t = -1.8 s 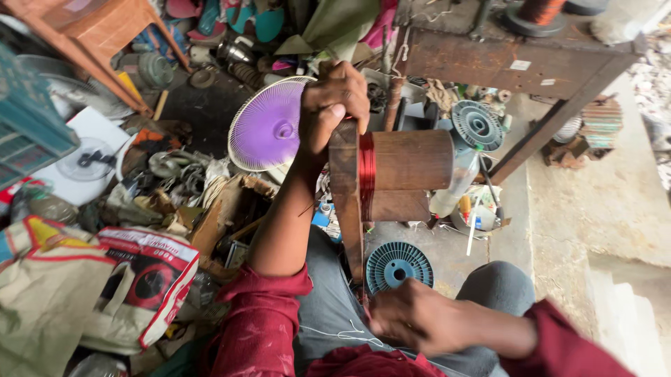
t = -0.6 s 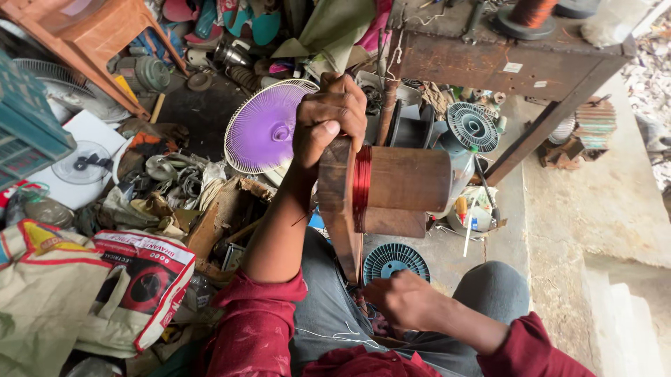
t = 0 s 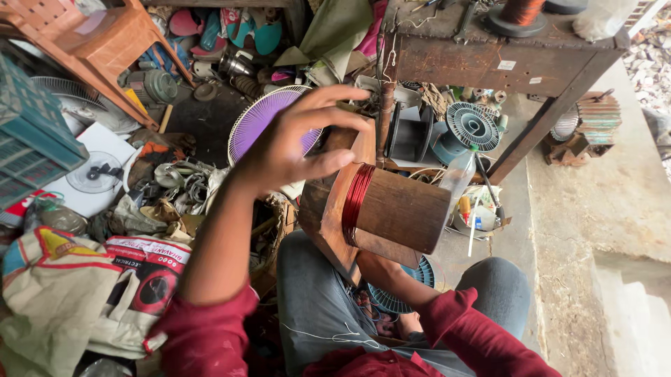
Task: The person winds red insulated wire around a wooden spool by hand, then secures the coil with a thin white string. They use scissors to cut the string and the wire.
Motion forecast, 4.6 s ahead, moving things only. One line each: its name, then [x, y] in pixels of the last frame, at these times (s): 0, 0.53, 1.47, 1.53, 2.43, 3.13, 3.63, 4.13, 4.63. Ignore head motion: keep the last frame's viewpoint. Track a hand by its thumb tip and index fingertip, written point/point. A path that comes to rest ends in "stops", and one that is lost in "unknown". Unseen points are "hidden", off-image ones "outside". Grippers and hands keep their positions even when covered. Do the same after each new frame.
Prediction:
wooden winding spool frame: [356, 207] [341, 192] [297, 168] [296, 170] [287, 169] [334, 141] [324, 138] stops
red wire coil: [356, 199] [338, 175] [288, 145] [288, 144] [283, 149] [337, 136] [328, 133] [322, 132] [320, 131]
left hand: [344, 170]/[358, 136] [316, 182]/[291, 143] [244, 149]/[230, 116] [244, 152]/[213, 123] [330, 178]/[324, 173] [350, 170]/[345, 159] [342, 163]/[334, 155] [336, 155]/[330, 152] [333, 151]/[325, 145]
right hand: [360, 257]/[356, 250] [349, 251]/[348, 241] [350, 233]/[343, 221] [351, 233]/[343, 221] [341, 237]/[340, 233] [358, 246]/[355, 241] [354, 248]/[346, 242] [355, 248]/[350, 236] [355, 247]/[346, 241]

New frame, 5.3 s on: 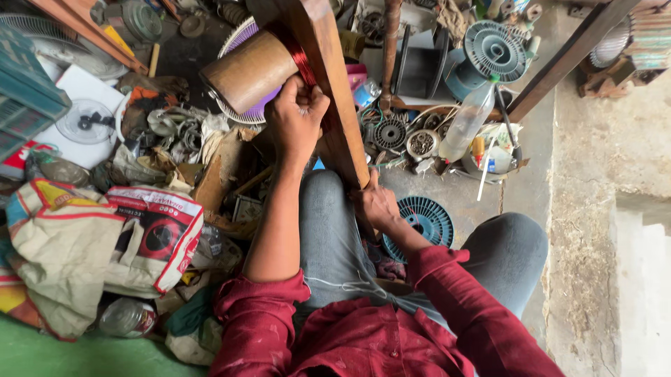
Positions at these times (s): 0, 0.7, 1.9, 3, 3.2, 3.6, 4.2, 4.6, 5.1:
wooden winding spool frame: [306, 79] [334, 82] [338, 79] [364, 134] [364, 127] [362, 123] [360, 109] [359, 92] [384, 101]
red wire coil: [302, 65] [334, 68] [334, 62] [342, 79] [343, 83] [347, 79] [347, 72] [356, 74] [386, 89]
thin white string: hidden hidden hidden hidden hidden hidden [372, 256] [375, 115] [402, 144]
left hand: [322, 90]/[315, 90] [351, 99]/[340, 87] [349, 90]/[342, 90] [347, 92]/[348, 85] [351, 94]/[350, 90] [355, 94]/[353, 94] [354, 95]/[353, 94] [363, 111]/[356, 107] [394, 127]/[374, 111]
right hand: [351, 195]/[346, 188] [357, 202]/[362, 199] [361, 210]/[365, 203] [374, 278]/[376, 271] [370, 276]/[372, 269] [371, 281]/[373, 272] [383, 229]/[386, 216] [370, 123]/[384, 119] [393, 156]/[426, 157]

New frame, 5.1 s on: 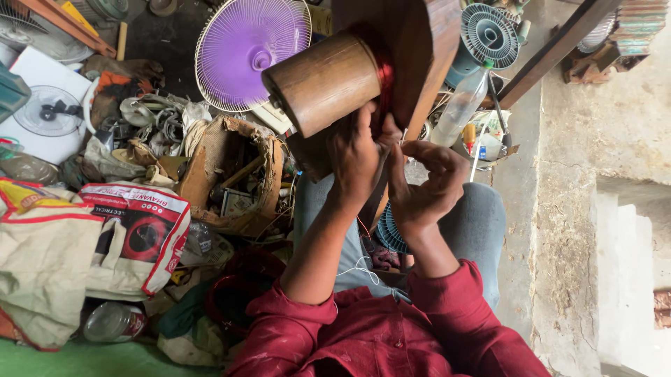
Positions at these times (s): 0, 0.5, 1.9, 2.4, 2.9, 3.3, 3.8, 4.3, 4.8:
wooden winding spool frame: [383, 89] [376, 88] [383, 93] [402, 107] [394, 133] [408, 107] [402, 92] [400, 91] [408, 94]
red wire coil: [385, 76] [376, 75] [388, 73] [411, 79] [401, 99] [413, 76] [408, 73] [410, 72] [416, 78]
thin white string: [359, 268] [359, 268] [359, 268] [359, 268] [368, 288] [378, 254] [411, 144] [415, 124] [416, 119]
left hand: [393, 117]/[373, 100] [384, 118]/[373, 109] [392, 115]/[381, 108] [411, 124]/[394, 107] [407, 119]/[396, 108] [413, 117]/[399, 105] [411, 125]/[394, 107] [409, 117]/[395, 109] [416, 126]/[400, 112]
right hand: [394, 148]/[430, 150] [404, 148]/[440, 140] [436, 207]/[433, 196] [395, 220]/[399, 214] [383, 279]/[376, 278] [409, 219]/[405, 221] [425, 150]/[434, 139] [418, 135]/[428, 131] [420, 132]/[429, 130]

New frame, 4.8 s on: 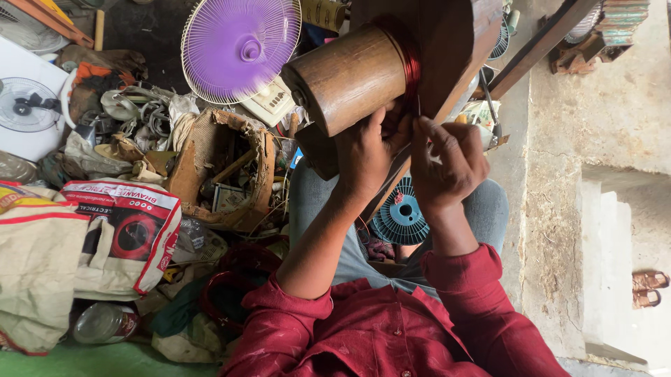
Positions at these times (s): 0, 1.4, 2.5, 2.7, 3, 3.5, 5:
wooden winding spool frame: [404, 84] [416, 78] [417, 89] [425, 83] [410, 84] [372, 108] [365, 105]
red wire coil: [412, 67] [427, 77] [426, 86] [435, 82] [418, 87] [384, 108] [375, 105]
thin white string: [418, 108] hidden [410, 181] [390, 229] [379, 216] [366, 216] [374, 184]
left hand: [412, 116]/[396, 102] [403, 116]/[414, 73] [391, 129]/[393, 109] [398, 127]/[402, 112] [388, 138]/[389, 116] [366, 164]/[369, 147] [379, 157]/[377, 151]
right hand: [417, 122]/[426, 120] [424, 121]/[433, 121] [405, 185]/[422, 176] [405, 147]/[405, 138] [416, 132]/[425, 125] [385, 164]/[390, 166] [365, 193]/[379, 180]

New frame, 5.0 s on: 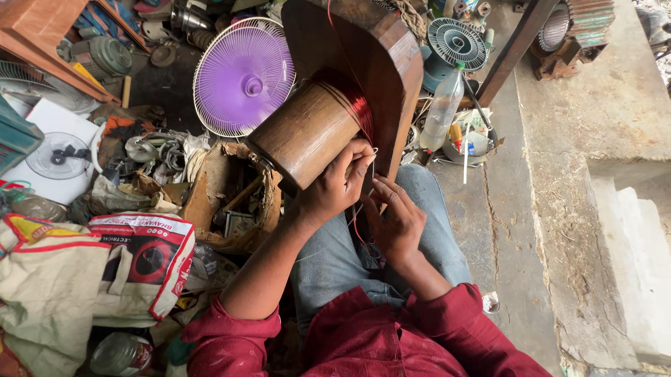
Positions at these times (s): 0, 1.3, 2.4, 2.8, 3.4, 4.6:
thin white string: [367, 178] [358, 186] [359, 195] [355, 206] [362, 204] [375, 190]
left hand: [370, 156]/[368, 150] [357, 186]/[350, 183] [371, 170]/[370, 167] [370, 168]/[363, 166] [377, 168]/[372, 166] [379, 181]/[371, 176]
right hand: [365, 198]/[376, 183] [365, 181]/[369, 166] [364, 183]/[369, 182] [361, 184]/[364, 180] [370, 185]/[372, 179] [382, 185]/[397, 179]

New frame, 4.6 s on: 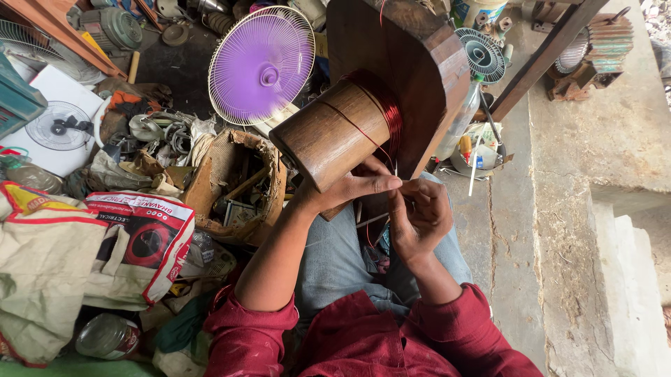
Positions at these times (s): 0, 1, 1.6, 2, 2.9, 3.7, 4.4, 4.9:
thin white string: [388, 194] [394, 181] [397, 182] [398, 181] [391, 178] [389, 174] [377, 160] [365, 200]
left hand: [395, 185]/[386, 178] [398, 165]/[371, 171] [399, 165]/[368, 184] [399, 166]/[374, 183] [383, 168]/[382, 170] [370, 153]/[376, 144] [358, 140]/[370, 137] [392, 164]/[392, 156]
right hand: [395, 190]/[411, 185] [400, 190]/[414, 185] [402, 194]/[399, 188] [402, 194]/[404, 181] [401, 190]/[402, 179] [387, 195]/[391, 186] [378, 180]/[370, 173] [371, 182]/[371, 174]

